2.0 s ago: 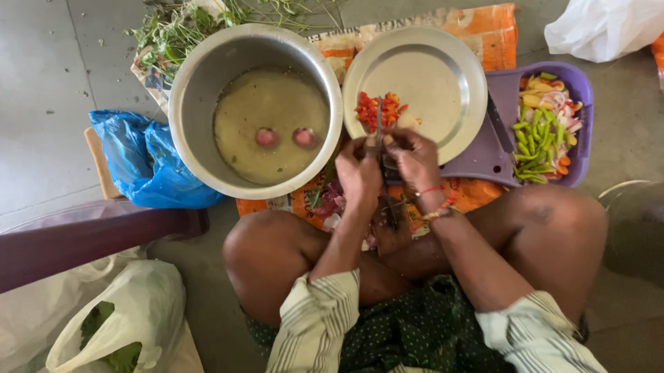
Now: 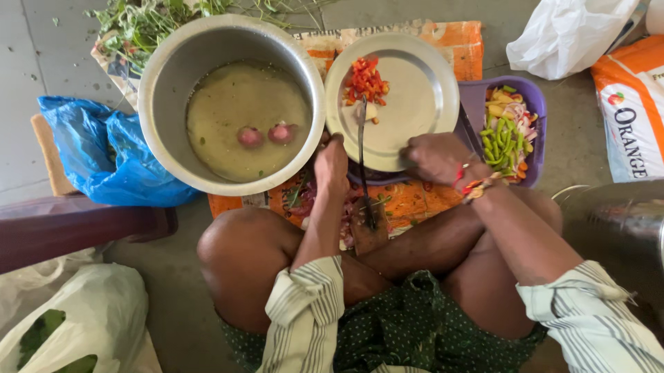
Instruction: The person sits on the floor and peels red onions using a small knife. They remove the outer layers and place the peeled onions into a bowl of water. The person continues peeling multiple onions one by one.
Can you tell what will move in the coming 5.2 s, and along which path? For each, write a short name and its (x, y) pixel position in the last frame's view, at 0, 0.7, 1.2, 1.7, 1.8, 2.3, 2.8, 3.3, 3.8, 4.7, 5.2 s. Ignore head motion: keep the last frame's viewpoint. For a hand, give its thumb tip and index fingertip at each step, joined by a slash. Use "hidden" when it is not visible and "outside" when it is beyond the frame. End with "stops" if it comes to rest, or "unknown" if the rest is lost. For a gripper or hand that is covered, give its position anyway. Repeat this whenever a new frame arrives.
peeled red onion piece: hidden hidden (371, 154) (369, 145) (370, 143) (371, 138) (371, 138) (372, 133) (372, 142) (370, 143) (366, 137)
peeled red onion piece: hidden hidden (352, 166) (348, 162) (349, 160) (349, 156) (348, 157) (350, 152) (350, 154) (346, 158) (342, 152)
left hand: (339, 161)/(334, 153) (344, 147)/(332, 144) (373, 155)/(366, 146) (368, 148)/(365, 139) (368, 146)/(366, 138) (369, 141)/(367, 135) (367, 140)/(366, 134) (367, 136)/(365, 133) (361, 143)/(360, 139) (367, 139)/(362, 137) (363, 136)/(360, 129)
right hand: (412, 166)/(408, 159) (382, 165)/(383, 145) (380, 156)/(377, 140) (375, 152)/(378, 142) (374, 150)/(377, 138) (373, 146)/(374, 133) (374, 145)/(373, 134) (377, 137)/(376, 131) (377, 143)/(372, 138) (375, 147)/(370, 140) (374, 134)/(369, 133)

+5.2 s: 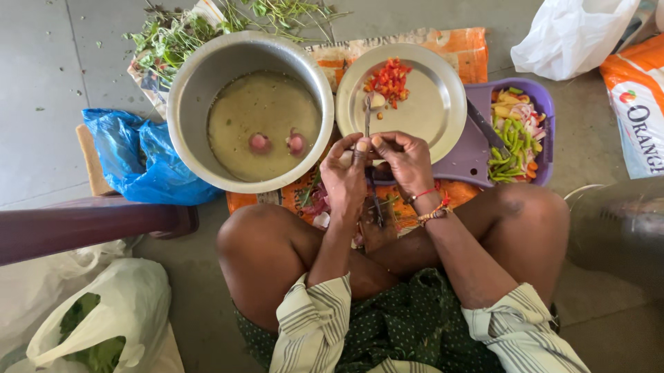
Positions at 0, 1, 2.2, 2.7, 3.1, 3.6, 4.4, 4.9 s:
peeled red onion piece: (345, 156) (348, 155) (350, 158) (353, 154) (353, 152) (360, 151) (374, 148) (371, 142)
left hand: (366, 141)/(364, 135) (368, 138)/(366, 129) (368, 141)/(366, 136) (376, 138)/(372, 134) (365, 142)/(367, 132) (350, 137)/(354, 136) (374, 148)/(368, 141) (372, 145)/(368, 136)
right hand: (377, 139)/(373, 138) (385, 133)/(378, 129) (376, 138)/(375, 134) (379, 133)/(380, 134) (383, 139)/(379, 133) (401, 130)/(395, 124) (378, 154)/(379, 137) (378, 146)/(375, 135)

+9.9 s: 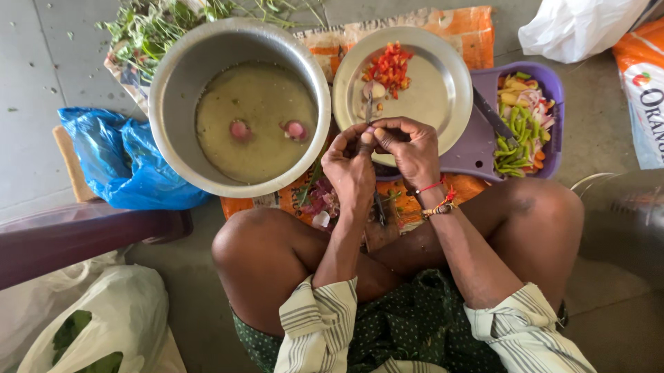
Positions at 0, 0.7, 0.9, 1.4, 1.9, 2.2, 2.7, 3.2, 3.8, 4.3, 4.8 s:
left hand: (370, 134)/(366, 125) (361, 136)/(358, 127) (364, 133)/(361, 127) (374, 141)/(370, 131) (373, 136)/(370, 130) (371, 133)/(369, 128) (365, 136)/(364, 128) (362, 140)/(372, 118) (362, 140)/(365, 120) (346, 122)/(348, 102) (332, 126)/(332, 108)
right hand: (375, 133)/(374, 125) (377, 138)/(377, 128) (387, 131)/(384, 119) (382, 143)/(379, 129) (377, 139)/(376, 130) (379, 133)/(379, 125) (380, 137)/(381, 128) (399, 126)/(395, 116) (395, 126)/(387, 121) (386, 90)/(383, 77) (377, 113)/(385, 96)

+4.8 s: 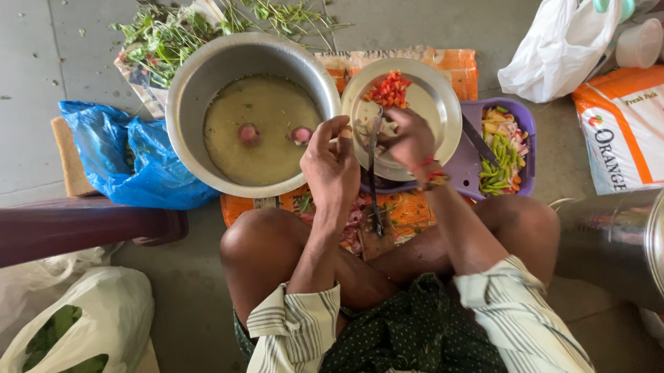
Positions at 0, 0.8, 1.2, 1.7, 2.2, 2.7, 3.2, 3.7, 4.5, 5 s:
peeled pale pink onion half: hidden (395, 153) (385, 151) (378, 139) (381, 140) (383, 143) (381, 144) (379, 146) (379, 143) (379, 138)
left hand: (346, 134)/(346, 118) (390, 162)/(382, 144) (376, 156)/(370, 145) (373, 145)/(367, 142) (368, 142)/(364, 143) (375, 155)/(375, 144) (417, 154)/(417, 142) (374, 153)/(369, 144) (373, 148)/(369, 140) (369, 141)/(364, 136)
right hand: (377, 130)/(385, 116) (396, 162)/(398, 139) (384, 161)/(384, 141) (381, 148)/(382, 138) (380, 148)/(381, 136) (432, 136)/(431, 125) (439, 139)/(440, 129) (378, 155)/(379, 143) (383, 150)/(381, 142) (380, 145)/(380, 137)

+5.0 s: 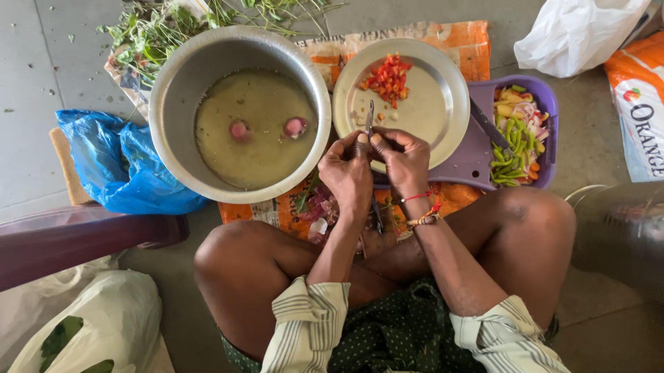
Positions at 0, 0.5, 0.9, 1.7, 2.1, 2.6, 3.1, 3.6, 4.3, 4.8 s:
right hand: (374, 139)/(375, 131) (376, 142)/(374, 132) (374, 152)/(371, 132) (373, 130)/(372, 126) (374, 137)/(372, 129) (375, 141)/(371, 131) (374, 138)/(371, 129) (372, 141)/(369, 129) (375, 139)/(372, 130) (406, 138)/(410, 125)

